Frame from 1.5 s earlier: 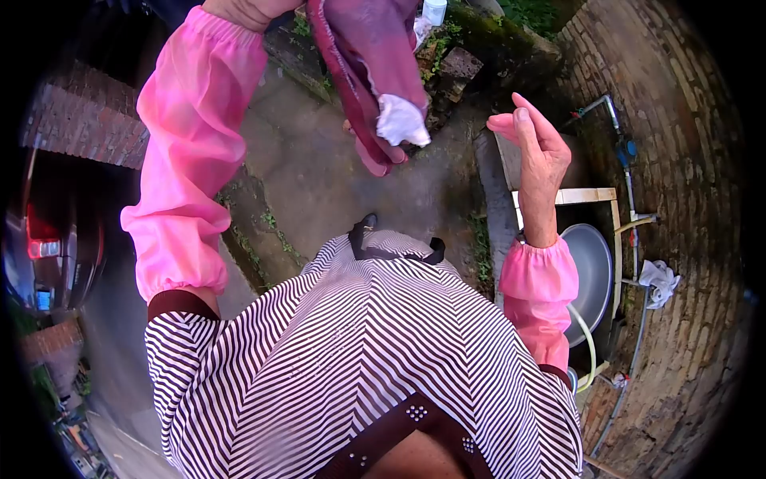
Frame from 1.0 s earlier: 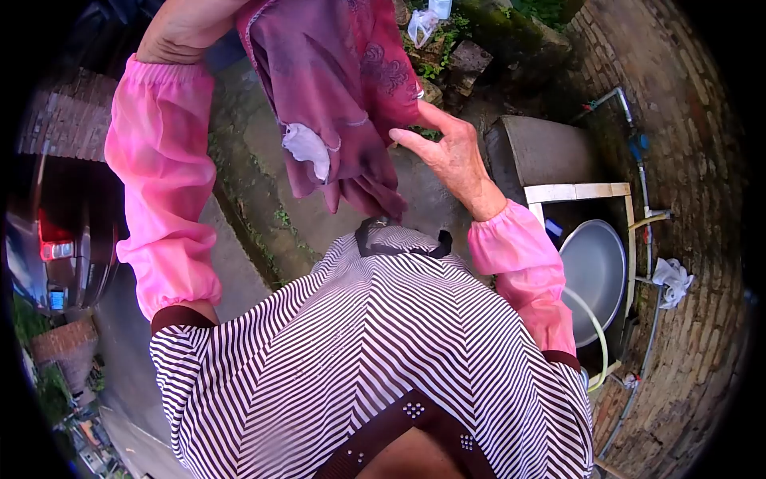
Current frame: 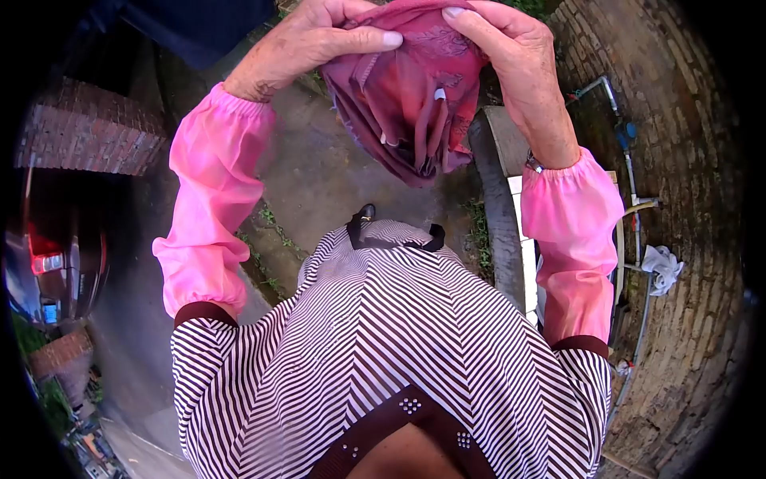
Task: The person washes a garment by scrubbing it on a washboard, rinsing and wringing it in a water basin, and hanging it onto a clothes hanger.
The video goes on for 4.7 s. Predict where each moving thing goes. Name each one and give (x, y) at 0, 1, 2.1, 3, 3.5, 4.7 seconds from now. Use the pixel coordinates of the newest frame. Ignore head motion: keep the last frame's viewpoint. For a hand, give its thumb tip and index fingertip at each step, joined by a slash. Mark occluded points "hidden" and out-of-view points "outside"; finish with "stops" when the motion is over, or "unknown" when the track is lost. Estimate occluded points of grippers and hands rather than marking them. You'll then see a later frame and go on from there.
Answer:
maroon patterned garment: (405, 90) (309, 79) (236, 84) (107, 143) (172, 1) outside
left hand: (385, 44)/(389, 45) (114, 6)/(122, 8) (115, 12)/(112, 33) unknown

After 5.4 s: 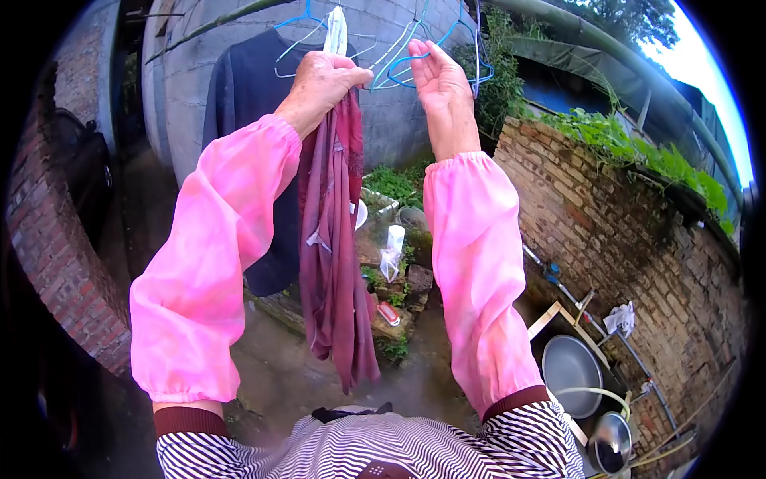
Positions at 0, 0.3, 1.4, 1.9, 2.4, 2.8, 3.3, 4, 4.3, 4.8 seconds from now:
maroon patterned garment: (335, 234) (343, 239) (360, 291) (359, 314) (369, 303) (401, 262) (423, 250) (415, 234) (411, 210) (408, 196)
blue wire hanger: (440, 62) (443, 35) (420, 225) (402, 244) (412, 233) (494, 223) (568, 94) (524, 103) stops
lavender wire hanger: (478, 60) (478, 60) (478, 60) (478, 60) (478, 60) (478, 60) (478, 60) (463, 64) (450, 33) (418, 31)
left hand: (369, 75)/(364, 83) (385, 82)/(378, 90) (392, 161)/(383, 168) (384, 203)/(377, 208) (394, 205)/(390, 208) (423, 147)/(416, 152) (471, 90)/(452, 98) (473, 44)/(451, 65) outside/(430, 37) outside/(450, 10)
right hand: (433, 43)/(429, 41) (456, 14)/(452, 13) (406, 255)/(394, 232) (388, 294)/(379, 274) (397, 285)/(387, 269) (500, 243)/(491, 227) (573, 74)/(561, 62) (571, 159)/(562, 148) (494, 220)/(483, 214) (452, 255)/(440, 252)

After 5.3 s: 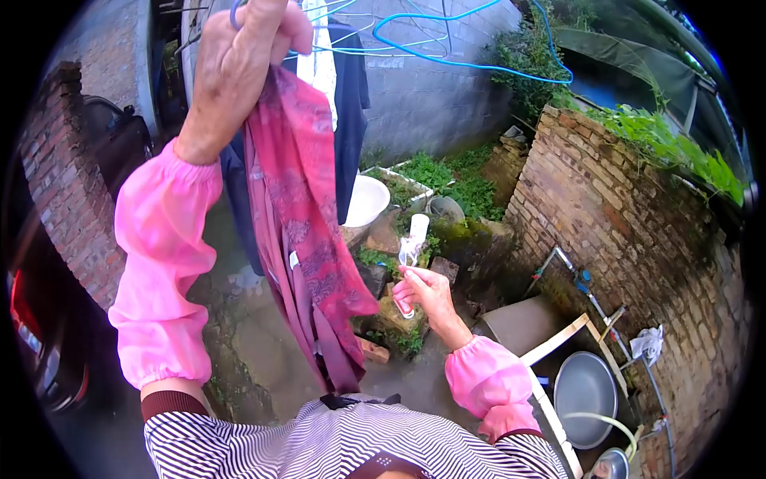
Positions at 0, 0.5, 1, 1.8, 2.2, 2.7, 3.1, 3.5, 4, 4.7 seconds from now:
maroon patterned garment: (305, 228) (264, 334) (263, 367) (328, 353) (341, 356) (310, 340) (294, 344) (282, 307) (265, 309) (264, 308)
lavender wire hanger: (239, 14) (296, 215) (327, 274) (360, 285) (375, 291) (427, 300) (388, 352) (367, 359) (356, 359) (355, 371)
left hand: outside/(285, 46) (251, 259)/(265, 280) (314, 335)/(288, 330) (348, 345)/(318, 334) (356, 347)/(326, 336) (324, 317)/(305, 290) (286, 316)/(280, 302) (273, 257)/(270, 268) (239, 248)/(243, 251) (236, 241)/(240, 241)
right hand: (410, 271)/(400, 267) (354, 268)/(342, 264) (368, 231)/(350, 242) (364, 263)/(357, 263) (406, 269)/(387, 273) (443, 273)/(428, 275) (394, 342)/(384, 348) (380, 363)/(372, 365) (360, 362)/(356, 358) (364, 371)/(360, 373)

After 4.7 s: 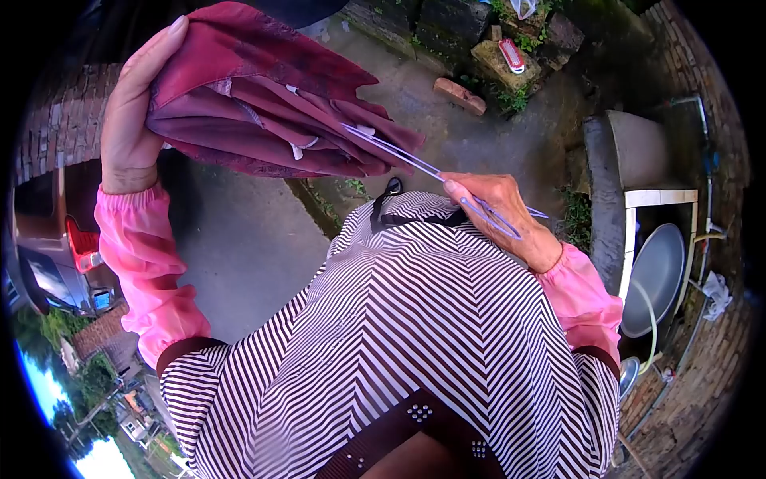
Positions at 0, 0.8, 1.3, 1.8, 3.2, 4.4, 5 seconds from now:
maroon patterned garment: (263, 102) (313, 79) (325, 96) (334, 107) (452, 118) (456, 201) (403, 146)
lavender wire hanger: (437, 175) (440, 135) (435, 122) (420, 77) (525, 70) (528, 142) (471, 108)
left hand: (166, 34)/(186, 23) (221, 3)/outside (256, 18)/(288, 19) (265, 70)/(294, 60) (359, 21)/(356, 6) (400, 89)/(380, 124) (361, 54)/(315, 97)
right hand: (451, 186)/(445, 182) (442, 137)/(440, 151) (430, 81)/(416, 101) outside/(404, 12) (459, 47)/(452, 75) (458, 158)/(449, 160) (525, 129)/(522, 103)

